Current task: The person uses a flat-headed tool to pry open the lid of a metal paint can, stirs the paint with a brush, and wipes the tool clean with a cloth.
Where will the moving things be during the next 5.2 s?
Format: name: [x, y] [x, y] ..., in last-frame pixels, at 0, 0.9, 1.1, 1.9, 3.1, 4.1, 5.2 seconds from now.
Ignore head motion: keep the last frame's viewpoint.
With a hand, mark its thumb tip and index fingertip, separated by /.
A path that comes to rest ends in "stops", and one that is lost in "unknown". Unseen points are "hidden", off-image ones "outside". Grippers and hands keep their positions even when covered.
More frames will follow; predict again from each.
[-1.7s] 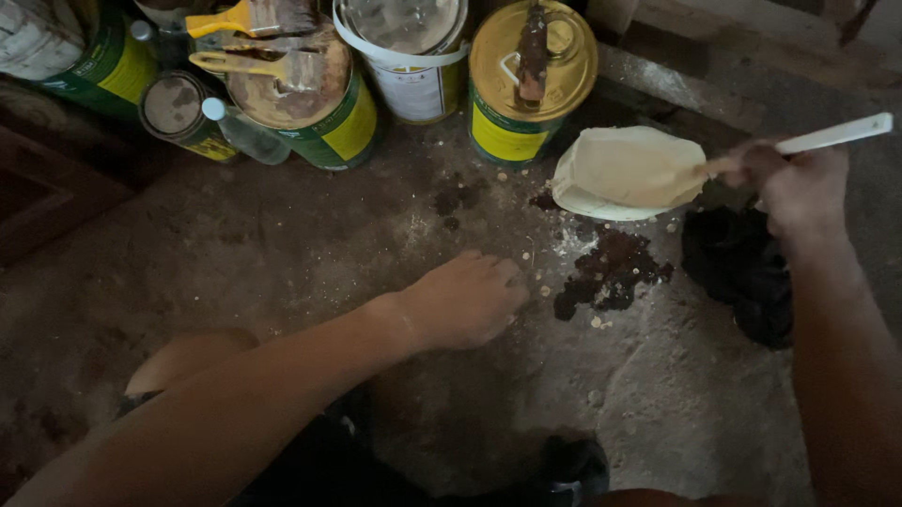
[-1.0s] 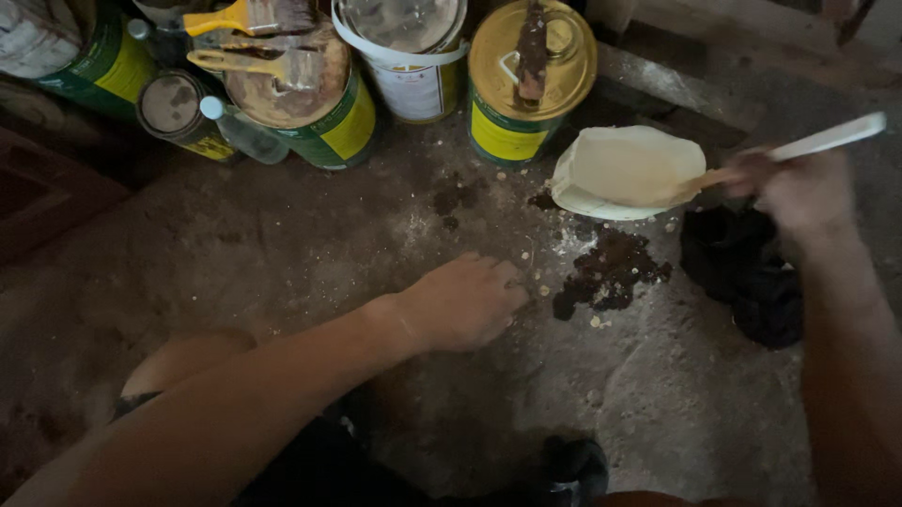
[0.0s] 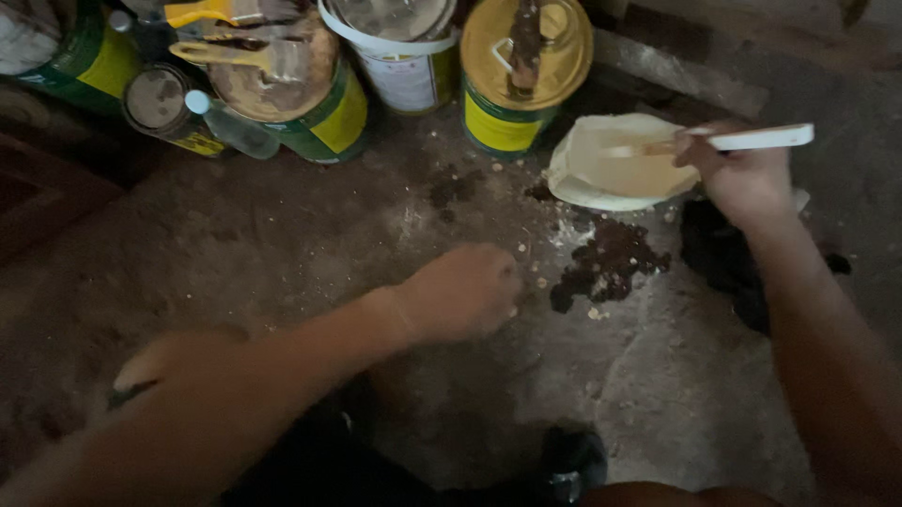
wooden stirring stick with white end: [712, 144] [809, 160] [764, 164] [740, 147] [729, 146] [746, 130] [781, 131]
left hand: [504, 313]/[506, 293] [618, 113]/[618, 114] [606, 116]/[606, 113] [599, 166]/[593, 165] [549, 274]/[554, 246] [529, 293]/[529, 265] [522, 293]/[520, 270]
right hand: [686, 146]/[683, 146] [783, 156]/[777, 153] [745, 160]/[741, 149] [720, 149]/[711, 149] [707, 142]/[704, 140] [718, 129]/[717, 126] [743, 133]/[738, 135]

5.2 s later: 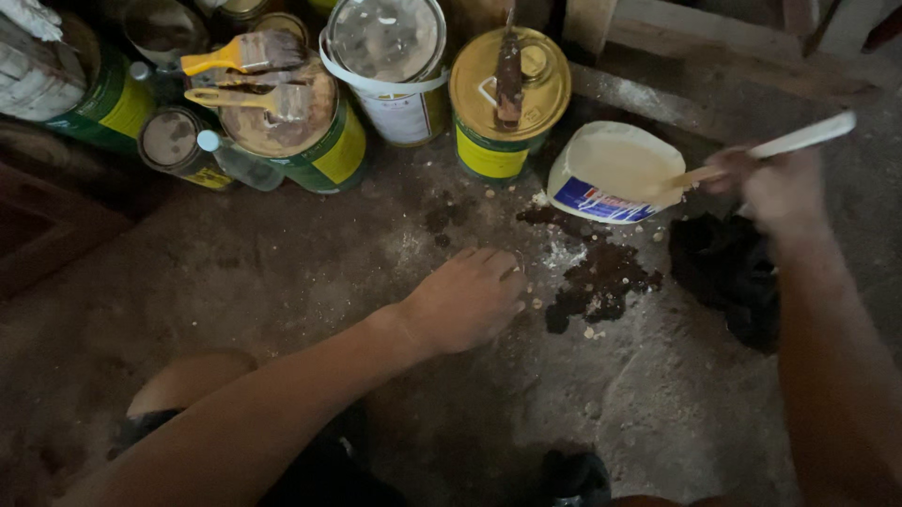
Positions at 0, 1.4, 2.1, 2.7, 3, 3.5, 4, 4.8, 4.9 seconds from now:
wooden stirring stick with white end: [754, 154] [716, 153] [715, 150] [688, 154] [762, 136] [724, 154] [738, 137] hidden hidden
black cloth rag: [724, 276] [724, 276] [724, 276] [724, 276] [724, 276] [724, 276] [724, 276] [604, 342] [582, 354]
left hand: [515, 312]/[512, 290] [507, 316]/[508, 288] [511, 316]/[508, 293] [512, 318]/[508, 295] [510, 317]/[506, 296] [513, 319]/[509, 296] [503, 311]/[505, 289] [162, 163]/[145, 140] [181, 177]/[153, 153]
right hand: [719, 156]/[715, 157] [702, 149]/[698, 147] [697, 155]/[695, 146] [668, 154]/[667, 150] [723, 138]/[715, 142] [705, 156]/[707, 155] [708, 165]/[725, 175] [568, 283]/[582, 273] [528, 300]/[540, 291]

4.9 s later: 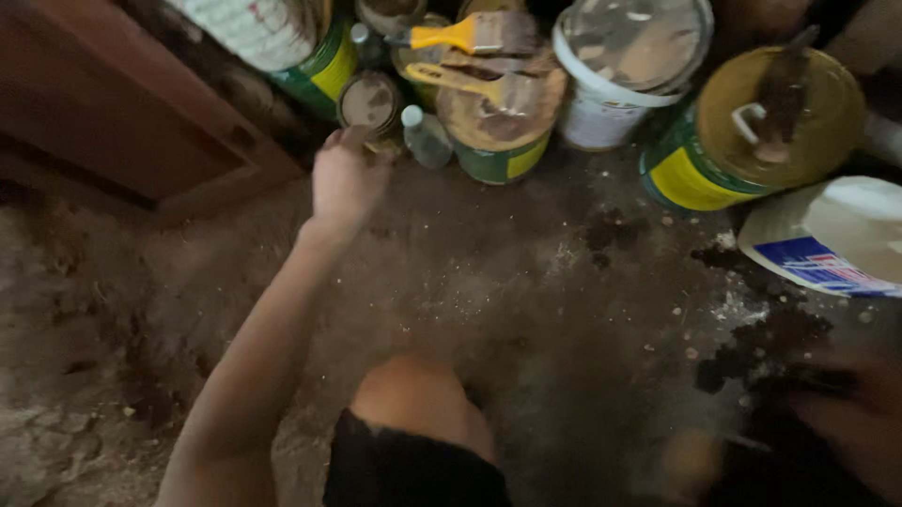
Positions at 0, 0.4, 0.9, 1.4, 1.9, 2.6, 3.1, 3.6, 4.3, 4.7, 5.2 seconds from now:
black cloth rag: [782, 444] [580, 388] [591, 382] [591, 382] [591, 382] [612, 357] [600, 344] [604, 335] [588, 324] [571, 304] [613, 277]
small clear bottle: [427, 138] [435, 139] [540, 249] [552, 257] [562, 264] [571, 270] [546, 230] [571, 264] [558, 253] [528, 241] [527, 237]
small white bottle cap: [411, 115] [467, 166] [543, 234] hidden hidden hidden hidden hidden hidden [480, 298] hidden
left hand: [387, 151]/[368, 122] [433, 143]/[433, 125] [546, 247]/[540, 232] [571, 260]/[571, 238] [487, 290]/[493, 268] [550, 298]/[569, 244] [567, 265]/[589, 227] [538, 286]/[566, 232] [541, 257]/[568, 217] [535, 267]/[528, 210] [522, 258]/[528, 211]
right hand: [725, 364]/[733, 353] [548, 349]/[577, 308] [521, 256]/[547, 222] [531, 251]/[552, 236] [567, 329]/[611, 308] [636, 272]/[634, 272] [637, 254]/[621, 250] [639, 243]/[630, 266] [620, 232]/[611, 262] [606, 224]/[599, 230] [549, 221]/[565, 224]

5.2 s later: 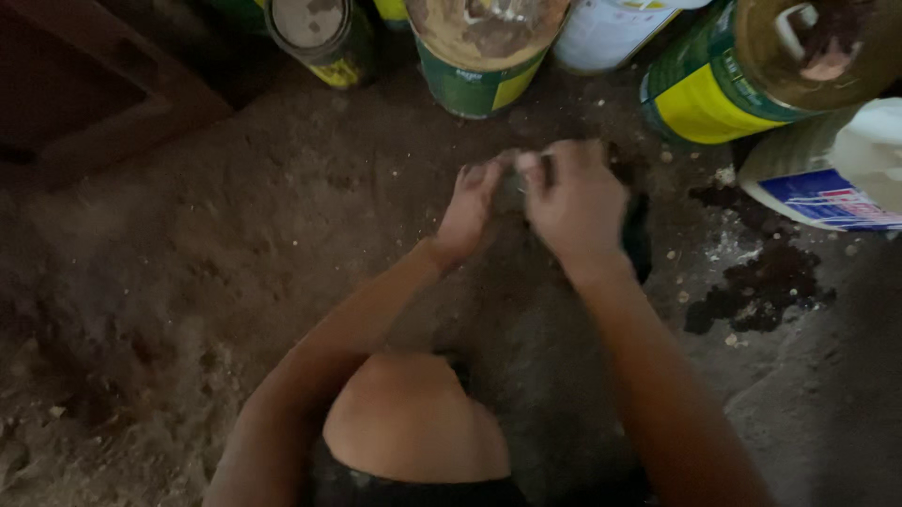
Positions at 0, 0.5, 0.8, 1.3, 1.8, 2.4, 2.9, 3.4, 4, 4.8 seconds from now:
black cloth rag: [631, 232] [584, 259] [669, 241] [562, 230] [557, 243] [615, 215] [543, 226] [541, 217] [573, 238] [873, 367]
small clear bottle: [510, 183] [553, 153] [546, 186] [530, 196] [535, 197] [542, 183] [538, 167] [541, 150] [424, 117] [385, 95]
small white bottle cap: hidden hidden hidden [455, 236] [542, 190] [538, 186] [548, 168] [549, 149] [405, 84] [366, 58]
left hand: [507, 209]/[515, 153] [557, 215]/[598, 178] [467, 267]/[471, 225] [467, 234]/[461, 225] [541, 186]/[542, 173] [515, 202]/[533, 160] [535, 181]/[543, 170] [532, 175]/[544, 176] [433, 121]/[432, 112] [728, 220]/[803, 205]
right hand: [545, 165]/[562, 168] [640, 201]/[620, 207] [600, 163]/[605, 172] [574, 154]/[586, 178] [550, 195]/[552, 177] [543, 198]/[543, 186] [540, 189]/[547, 198] [540, 187]/[548, 200] [590, 207]/[606, 213] outside/[807, 269]

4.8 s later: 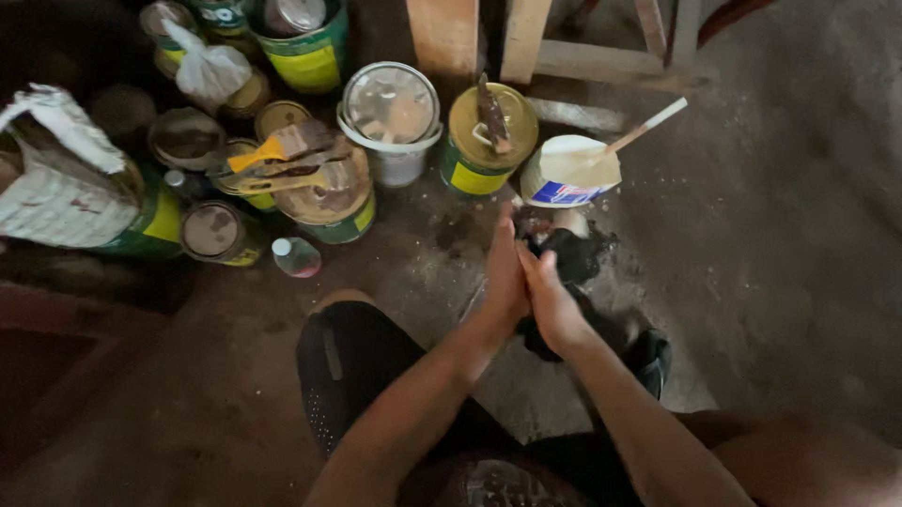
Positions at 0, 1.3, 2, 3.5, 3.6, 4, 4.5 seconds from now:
black cloth rag: [567, 275] [486, 272] [530, 236] [553, 253] [556, 236] [628, 222] [679, 203]
left hand: [504, 240]/[528, 218] [538, 238]/[536, 231] [511, 217]/[529, 198] [558, 210]/[572, 205] [536, 176]/[573, 156] [655, 156]/[682, 152] [693, 130]/[717, 132]
right hand: [599, 252]/[543, 246] [622, 228]/[517, 234] [536, 256]/[538, 216] [557, 272]/[552, 223] [598, 258]/[619, 192] [726, 188]/[722, 152] [726, 217]/[724, 181]

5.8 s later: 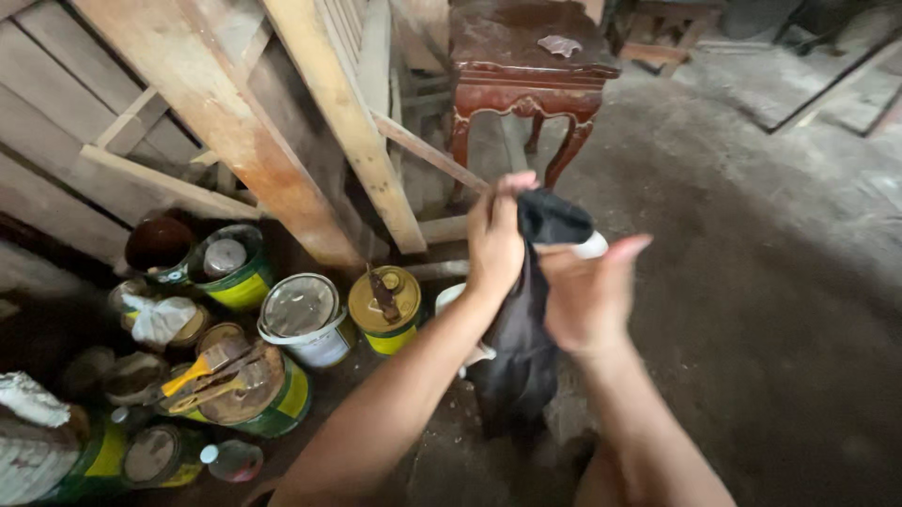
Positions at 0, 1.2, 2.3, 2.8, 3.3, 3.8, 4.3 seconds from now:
black cloth rag: [524, 310] outside outside outside outside outside outside
left hand: [500, 179]/[514, 164] outside outside outside outside outside outside
right hand: [633, 244]/[532, 223] outside outside outside outside outside outside

